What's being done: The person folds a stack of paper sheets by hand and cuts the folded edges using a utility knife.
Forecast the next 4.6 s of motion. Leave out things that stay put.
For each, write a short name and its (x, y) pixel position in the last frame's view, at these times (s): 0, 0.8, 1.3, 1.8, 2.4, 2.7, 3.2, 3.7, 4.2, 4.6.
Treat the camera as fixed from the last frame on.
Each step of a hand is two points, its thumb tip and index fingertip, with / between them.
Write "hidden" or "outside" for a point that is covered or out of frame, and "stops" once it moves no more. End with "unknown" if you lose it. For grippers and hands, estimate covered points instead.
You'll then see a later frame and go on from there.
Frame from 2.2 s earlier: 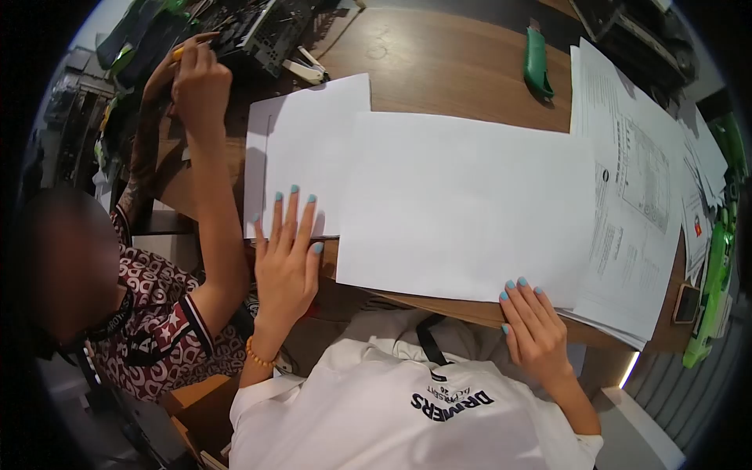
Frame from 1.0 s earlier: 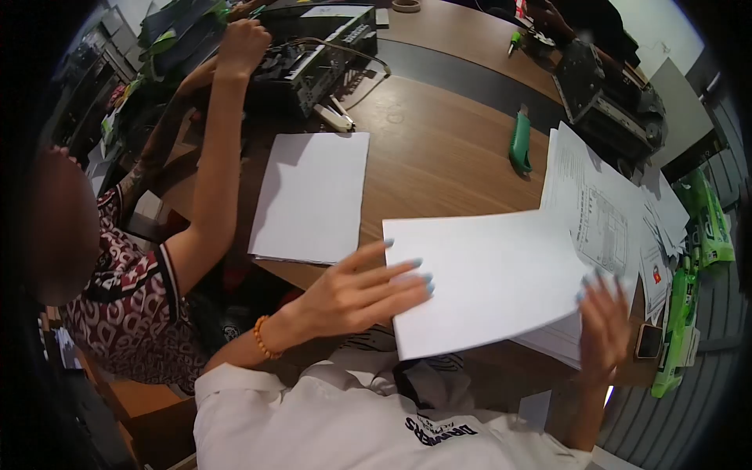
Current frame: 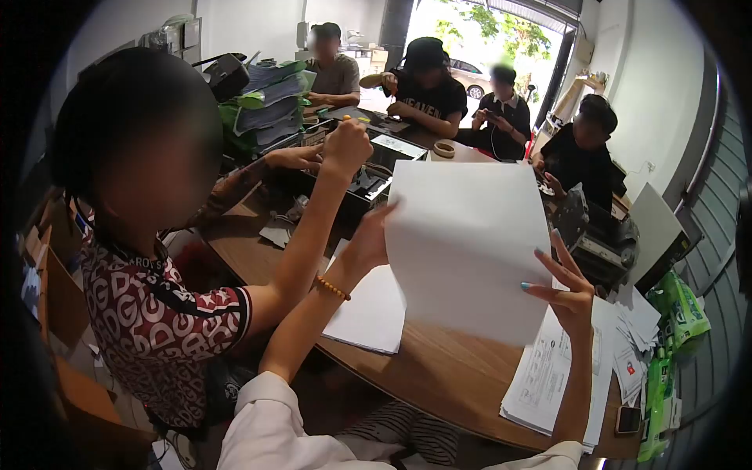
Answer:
stack of white paper sheets: (468, 247) (472, 226) (467, 211) (437, 219) (462, 243) (463, 243) (464, 245) (471, 249) (479, 247) (473, 244)
left hand: (399, 199)/(427, 200) (420, 230)/(426, 228) (362, 201)/(421, 199) (410, 214)/(415, 207) (437, 231)/(442, 217) (440, 234)/(446, 222) (436, 236)/(446, 235) (452, 254)/(453, 237) (454, 268)/(456, 264) (448, 262)/(452, 264)
right hand: (529, 296)/(528, 288) (532, 249)/(526, 244) (535, 233)/(534, 218) (483, 276)/(491, 228) (488, 237)/(488, 234) (487, 238)/(489, 235) (486, 245)/(487, 241) (490, 253)/(491, 251) (499, 247)/(499, 251) (498, 246)/(500, 247)

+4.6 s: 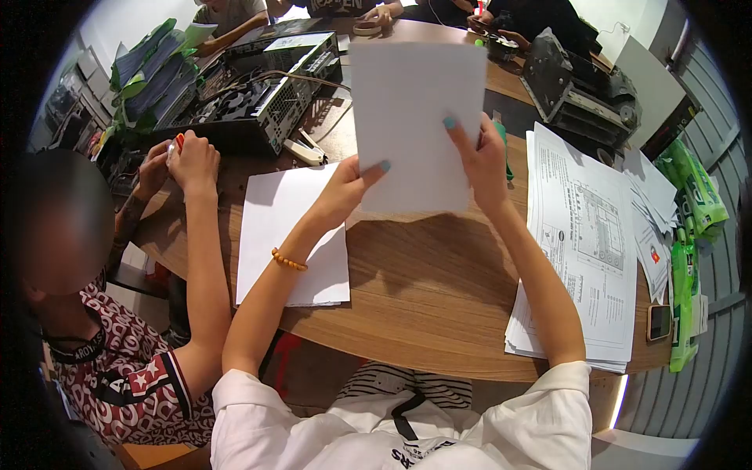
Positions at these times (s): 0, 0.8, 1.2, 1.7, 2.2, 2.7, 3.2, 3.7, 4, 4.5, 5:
stack of white paper sheets: (417, 127) (403, 106) (403, 108) (402, 113) (416, 118) (424, 131) (428, 141) (434, 150) (434, 158) (439, 161) (427, 120)
left hand: (386, 164)/(396, 163) (382, 172)/(392, 166) (383, 178)/(390, 178) (379, 183)/(384, 184) (384, 189)/(384, 192) (382, 198)/(384, 201) (384, 207)/(386, 214) (382, 212)/(382, 219) (380, 217)/(374, 222) (383, 220)/(377, 223) (345, 135)/(353, 148)
right hand: (456, 121)/(461, 122) (454, 159)/(445, 154) (451, 163)/(444, 158) (456, 137)/(444, 147) (461, 126)/(449, 136) (471, 119)/(462, 135) (479, 120)/(473, 139) (491, 113)/(478, 128) (500, 114)/(488, 120) (508, 111)/(495, 115) (516, 111)/(507, 106)

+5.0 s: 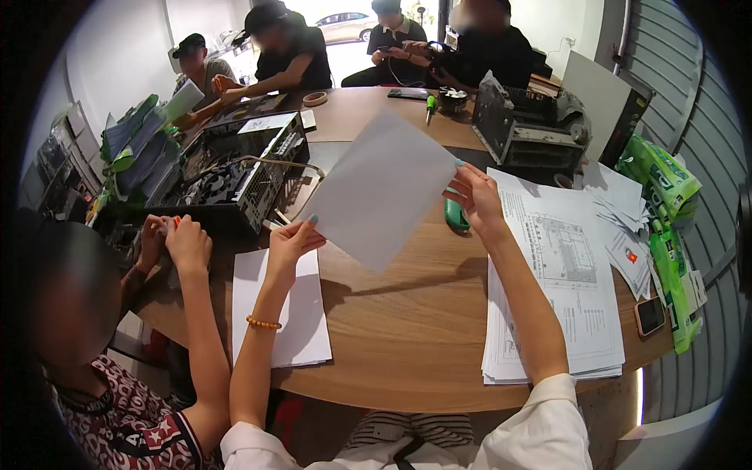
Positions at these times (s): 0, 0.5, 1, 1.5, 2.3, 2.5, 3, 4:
stack of white paper sheets: (381, 192) (376, 184) (397, 167) (438, 279) (389, 268) (406, 273) (374, 245) (373, 251)
green utility knife: (455, 213) (455, 213) (455, 213) (455, 213) (452, 193) (461, 193) (483, 320) (465, 307)
left hand: (312, 215)/(321, 225) (323, 224)/(332, 224) (336, 237)/(346, 229) (359, 245)/(362, 217) (431, 305)/(421, 304) (427, 293)/(427, 269) (403, 252)/(395, 222) (400, 255)/(392, 231)
right hand: (460, 166)/(451, 164) (444, 175)/(439, 174) (477, 197)/(473, 191) (493, 224)/(492, 220) (442, 206)/(458, 195) (457, 206)/(470, 201) (498, 334)/(499, 310) (487, 325)/(486, 297)

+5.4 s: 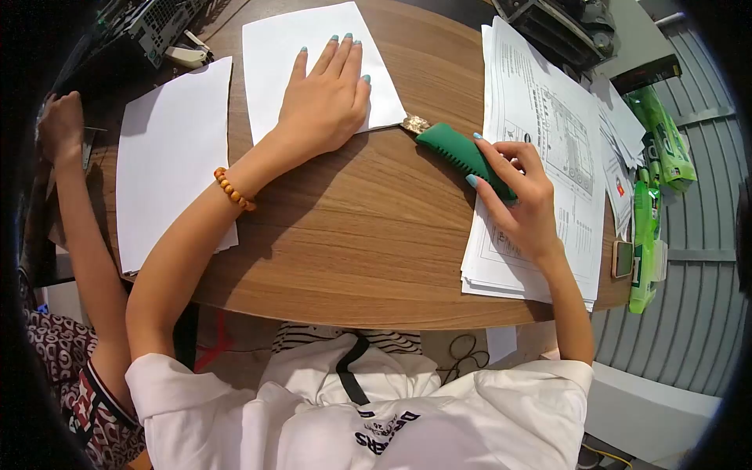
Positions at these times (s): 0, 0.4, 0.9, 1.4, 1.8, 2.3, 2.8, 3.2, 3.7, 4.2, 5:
green utility knife: (456, 152) (465, 147) (456, 147) (456, 144) (454, 139) (460, 129) (459, 133) (459, 128) (456, 119) (455, 110) (451, 100)
right hand: (481, 184)/(481, 143) (490, 176)/(486, 137) (480, 177)/(477, 138) (480, 172)/(475, 133) (478, 165)/(473, 127) (488, 155)/(482, 119) (487, 160)/(478, 122) (473, 153)/(471, 115) (475, 142)/(474, 109) (472, 133)/(472, 101) (476, 120)/(470, 87)

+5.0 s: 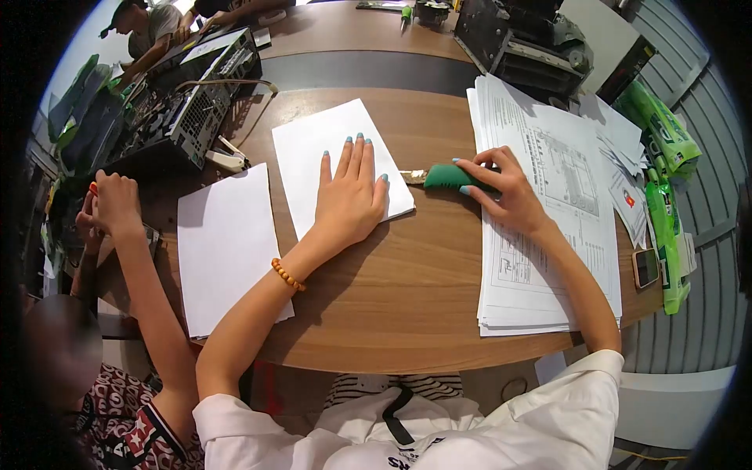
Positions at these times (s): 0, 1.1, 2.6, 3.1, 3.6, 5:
green utility knife: (447, 177) (433, 161) (416, 139) (413, 132) (416, 127) (409, 114)
right hand: (471, 188)/(459, 162) (456, 170)/(446, 147) (440, 146)/(429, 124) (435, 139)/(424, 118) (438, 133)/(426, 115) (429, 119)/(418, 102)

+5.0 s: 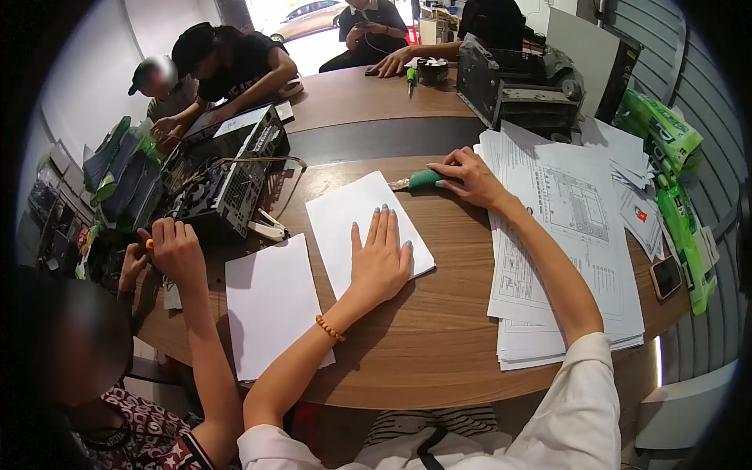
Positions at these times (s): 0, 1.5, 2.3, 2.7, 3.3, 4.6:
stack of white paper sheets: (368, 233) (368, 234) (371, 202) (382, 175) (245, 183) (242, 185)
green utility knife: (423, 180) (443, 117) (396, 145) (434, 98) (361, 184) (362, 196)
left hand: (404, 247)/(388, 214) (402, 246)/(385, 213) (364, 218)/(334, 182) (382, 217)/(385, 199) (261, 192)/(266, 181) (257, 192)/(259, 184)
right hand: (441, 182)/(429, 168) (440, 130)/(440, 131) (401, 184)/(404, 168) (432, 153)/(430, 126) (382, 199)/(387, 171) (385, 215)/(386, 188)

